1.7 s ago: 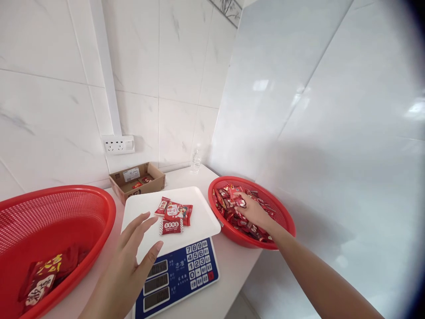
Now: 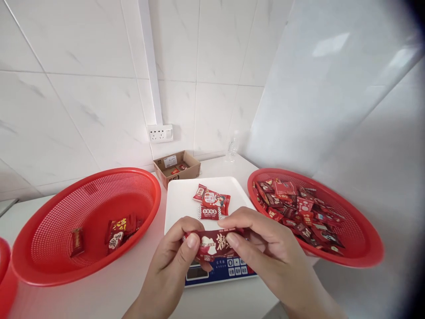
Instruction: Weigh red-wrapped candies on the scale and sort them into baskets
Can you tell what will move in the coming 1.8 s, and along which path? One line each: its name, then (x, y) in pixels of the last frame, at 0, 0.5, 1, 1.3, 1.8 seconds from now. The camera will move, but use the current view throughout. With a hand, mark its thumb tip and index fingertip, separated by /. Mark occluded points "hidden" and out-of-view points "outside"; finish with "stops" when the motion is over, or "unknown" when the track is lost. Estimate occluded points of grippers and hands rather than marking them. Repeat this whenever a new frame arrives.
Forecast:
dark red candy packet with white circle: (216, 243) (215, 250) (211, 237) (212, 234) (228, 202)
left hand: (193, 232)/(203, 237) (186, 235)/(201, 242) (184, 222)/(192, 229) (200, 233)/(212, 236) (191, 214)/(198, 220)
right hand: (226, 232)/(217, 229) (229, 245)/(230, 253) (231, 234)/(225, 236) (240, 237)/(224, 243) (235, 198)/(232, 202)

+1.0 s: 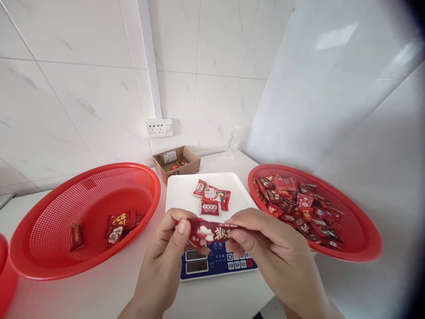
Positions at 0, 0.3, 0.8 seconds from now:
dark red candy packet with white circle: (212, 233) (213, 231) (229, 198)
left hand: (185, 218)/(193, 225) (201, 229)/(213, 232) (192, 210)/(199, 216)
right hand: (233, 231)/(227, 233) (242, 234)/(226, 240) (236, 193)/(233, 198)

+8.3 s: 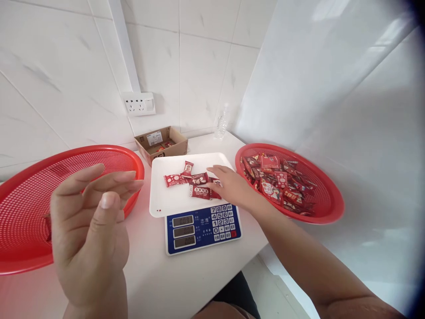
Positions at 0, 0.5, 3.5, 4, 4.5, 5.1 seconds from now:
red candy with white dots: (174, 180) (173, 179) (182, 185) stops
large red packet with flower print: hidden hidden hidden hidden (265, 183) (217, 205)
right hand: (207, 183)/(204, 170) (183, 191)/(180, 176) (266, 198)/(255, 195) (263, 187)/(255, 187) (271, 175)/(269, 166) (221, 212)/(213, 197)

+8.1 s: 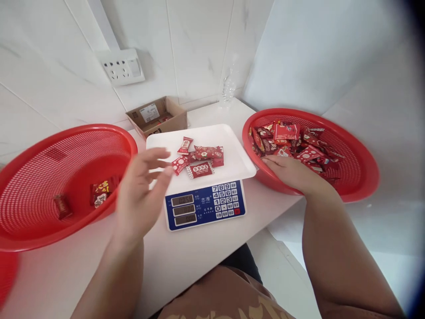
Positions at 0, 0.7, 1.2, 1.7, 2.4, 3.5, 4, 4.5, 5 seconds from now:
dark red candy packet with white circle: (218, 158) (218, 158) (218, 158) (218, 158) (218, 158) (218, 158) (208, 160) (211, 160) (216, 161)
red candy with checkered ends: (201, 169) (201, 169) (201, 169) (201, 169) (201, 169) (201, 169) (201, 169) (193, 174) (202, 174)
red candy with white dots: (180, 163) (180, 163) (180, 163) (180, 163) (180, 163) (180, 163) (180, 163) (178, 168) (186, 171)
large red packet with flower print: (209, 152) (216, 141) (308, 156) stops
left hand: (170, 165)/(164, 150) (219, 142)/(218, 141) (240, 152)/(248, 136) (106, 225)/(91, 198) (134, 235)/(129, 214) (146, 226)/(149, 215) (143, 235)/(148, 220) unknown

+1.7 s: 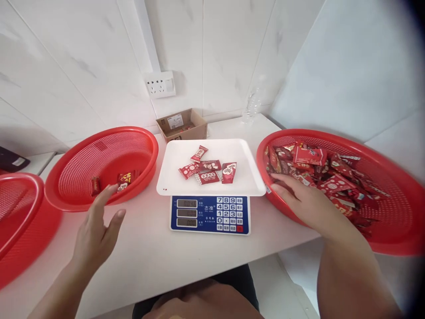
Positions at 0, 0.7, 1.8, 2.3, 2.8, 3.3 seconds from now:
dark red candy packet with white circle: (228, 172) (228, 172) (228, 172) (217, 170) (220, 172) (224, 173)
red candy with white dots: (189, 169) (189, 169) (189, 169) (189, 169) (188, 173) (195, 177)
left hand: (122, 207)/(117, 183) (140, 222)/(140, 204) (151, 218)/(156, 209) (147, 224)/(154, 213) unknown
right hand: (272, 185)/(270, 176) (269, 191)/(271, 173) (256, 183)/(255, 172) (210, 163)/(211, 153) (190, 179)/(186, 168) (209, 185)/(207, 176)

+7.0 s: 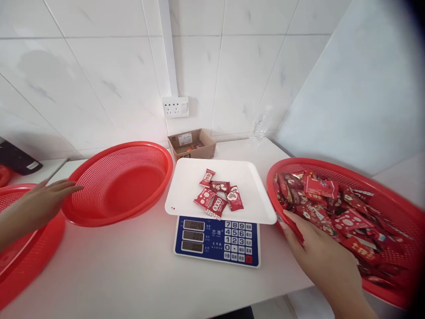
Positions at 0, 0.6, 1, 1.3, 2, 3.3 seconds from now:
dark red candy packet with white circle: (234, 198) (235, 197) (229, 190) (195, 153) (127, 208) hidden
small red candy with white label: (208, 177) (214, 173) (199, 176) (189, 179) (155, 187) hidden
red candy with white dots: (205, 198) (205, 198) (205, 198) (205, 198) (210, 176) hidden
dark red candy with cream lettering: (220, 187) (226, 185) (202, 186) (186, 187) (134, 189) hidden
left hand: (78, 188)/(93, 186) (243, 211)/(237, 188) (233, 188)/(229, 182) (192, 149)/(186, 153) (230, 207)/(226, 187) (199, 188)/(183, 156)
right hand: (285, 223)/(284, 214) (287, 222)/(281, 211) (288, 223)/(282, 212) (289, 224)/(281, 212) (289, 224)/(281, 212) (276, 199)/(273, 180)

